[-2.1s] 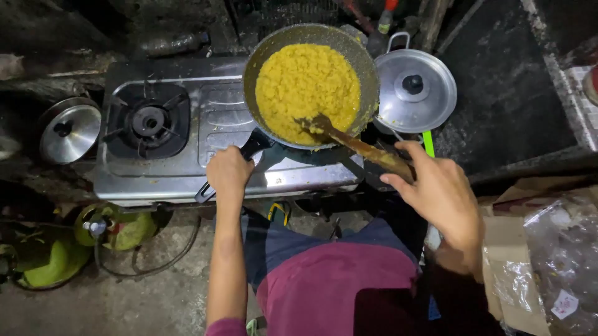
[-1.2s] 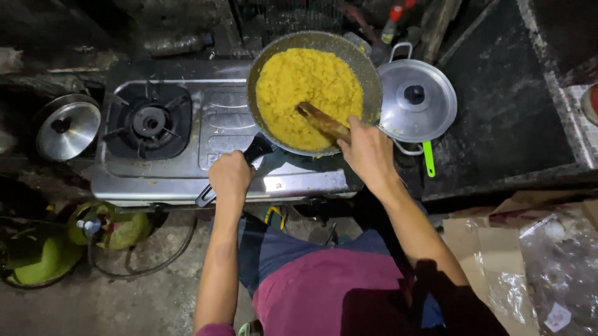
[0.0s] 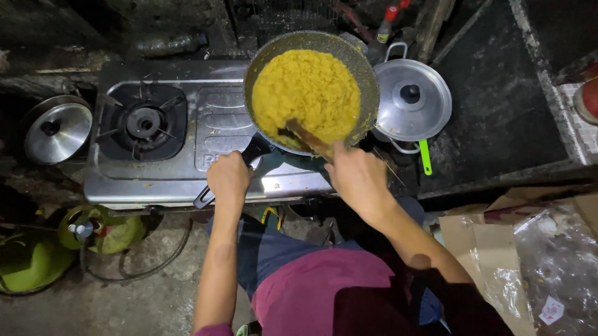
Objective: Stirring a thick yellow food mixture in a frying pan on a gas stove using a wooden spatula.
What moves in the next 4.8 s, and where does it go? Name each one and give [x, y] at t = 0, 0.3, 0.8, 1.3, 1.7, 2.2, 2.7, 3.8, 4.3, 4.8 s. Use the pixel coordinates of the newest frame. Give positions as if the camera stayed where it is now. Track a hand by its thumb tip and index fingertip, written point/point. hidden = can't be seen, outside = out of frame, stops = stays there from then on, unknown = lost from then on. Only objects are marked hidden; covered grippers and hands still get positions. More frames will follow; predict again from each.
wooden spatula: [314, 143] [322, 117] [376, 139] [384, 145] [389, 135] [365, 81] [392, 102] [369, 113] [367, 116] [366, 118]
right hand: [330, 171]/[338, 152] [325, 139]/[343, 117] [406, 162]/[419, 143] [418, 179]/[442, 166] [418, 164]/[440, 157] [401, 94]/[404, 85] [448, 121]/[463, 108] [382, 145]/[391, 145] [390, 148]/[386, 146] [396, 150]/[395, 146]

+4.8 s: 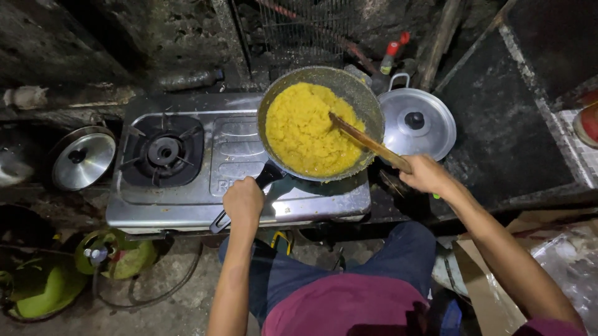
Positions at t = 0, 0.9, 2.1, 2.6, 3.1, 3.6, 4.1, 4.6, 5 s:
wooden spatula: [372, 145] [399, 128] [367, 146] [395, 133] [373, 150] [368, 149] [357, 150] [385, 136] [364, 151]
right hand: [402, 174]/[401, 171] [449, 174]/[447, 166] [412, 179]/[409, 169] [449, 171]/[447, 156] [399, 188]/[392, 184] [399, 188]/[394, 185] [419, 191]/[410, 177] [432, 181]/[433, 182] [389, 190]/[387, 188]

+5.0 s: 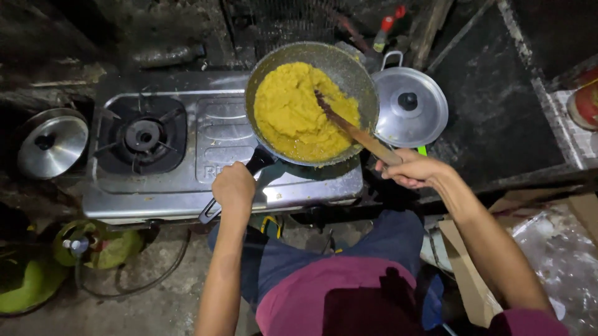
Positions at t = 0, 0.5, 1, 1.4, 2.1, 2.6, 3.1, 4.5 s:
wooden spatula: [359, 135] [352, 138] [363, 117] [357, 133] [379, 123] [363, 147] [355, 144] [345, 150]
right hand: [384, 176]/[382, 174] [400, 180]/[394, 168] [397, 152]/[402, 156] [392, 172]/[391, 172] [430, 163]/[427, 153] [391, 186]/[390, 183] [388, 186]/[386, 179] [363, 194]/[357, 183]

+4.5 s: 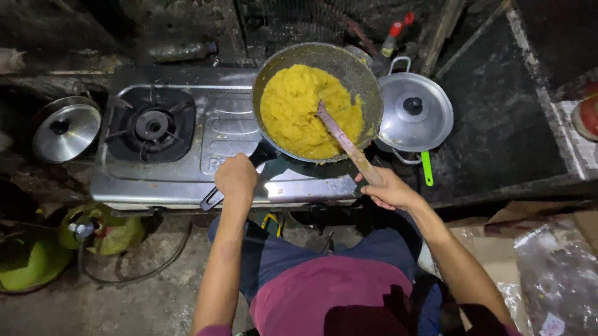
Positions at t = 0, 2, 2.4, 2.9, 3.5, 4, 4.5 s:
wooden spatula: [349, 147] [407, 96] [362, 153] [323, 147] [334, 139] [403, 106] [354, 153]
right hand: [364, 191]/[359, 181] [492, 81]/[465, 60] [389, 178]/[408, 179] [344, 187]/[360, 196] [338, 204]/[326, 204] [464, 136]/[467, 136] [394, 177]/[401, 179]

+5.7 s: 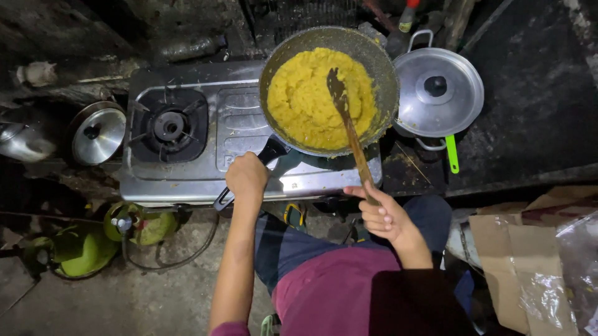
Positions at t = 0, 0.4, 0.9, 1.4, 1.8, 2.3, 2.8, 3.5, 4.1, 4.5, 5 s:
wooden spatula: [352, 135] [378, 142] [394, 148] [379, 142] [382, 132] [374, 120] [386, 142] [356, 137] [365, 124] [394, 135] [410, 137]
right hand: [368, 183]/[345, 190] [398, 196]/[411, 186] [424, 191]/[449, 162] [399, 183]/[416, 147] [408, 168]/[421, 128] [398, 146]/[412, 113] [412, 187]/[425, 136] [379, 167]/[385, 124] [387, 152]/[397, 119] [436, 174]/[448, 135] [449, 175]/[464, 128]

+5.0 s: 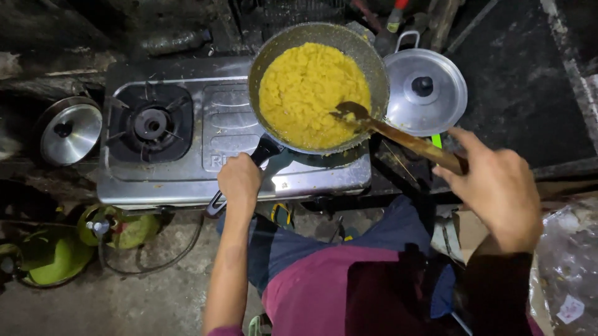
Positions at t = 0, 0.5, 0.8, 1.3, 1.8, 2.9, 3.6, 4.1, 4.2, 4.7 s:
wooden spatula: [400, 137] [397, 127] [373, 112] [360, 122] [345, 126] [324, 114] [348, 140] [349, 135] [377, 147] [373, 138]
right hand: [438, 174]/[452, 129] [427, 162]/[443, 126] [399, 135]/[404, 106] [388, 146]/[389, 118] [371, 151]/[375, 132] [339, 139]/[344, 118] [382, 175]/[391, 132] [380, 161]/[385, 129] [422, 185]/[424, 146] [398, 169]/[413, 119]

